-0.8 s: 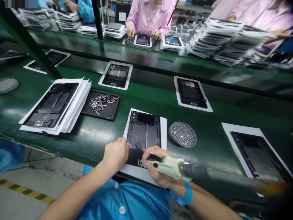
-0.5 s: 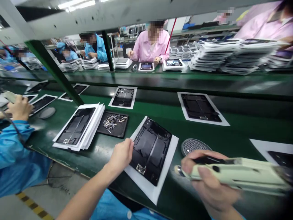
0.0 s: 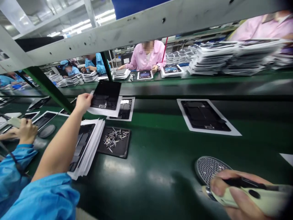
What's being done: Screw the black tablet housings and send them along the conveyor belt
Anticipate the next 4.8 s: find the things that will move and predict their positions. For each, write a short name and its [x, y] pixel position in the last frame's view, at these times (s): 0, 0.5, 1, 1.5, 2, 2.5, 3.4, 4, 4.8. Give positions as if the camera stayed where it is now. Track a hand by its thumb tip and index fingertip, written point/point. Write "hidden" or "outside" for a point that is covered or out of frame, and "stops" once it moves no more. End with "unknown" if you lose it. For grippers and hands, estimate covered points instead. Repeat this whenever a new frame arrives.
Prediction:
black tablet housing on white sheet: [106, 96] [96, 111] stops
black tablet housing on white sheet: [124, 109] [120, 108] [138, 127] [172, 207] [170, 203] stops
pale green electric screwdriver: [272, 213] [258, 194] [283, 193] [282, 188] [275, 182] [270, 180] [277, 182] [270, 180] [264, 175]
small metal strip: hidden hidden hidden hidden hidden hidden [124, 133] [146, 139] [144, 137]
left hand: [91, 96]/[92, 99] [115, 120]/[118, 118] [139, 138]/[142, 139] outside [110, 142]/[113, 144] [115, 129]/[116, 131] [128, 135]/[125, 134] [150, 160]/[144, 161] [143, 134]/[141, 135]

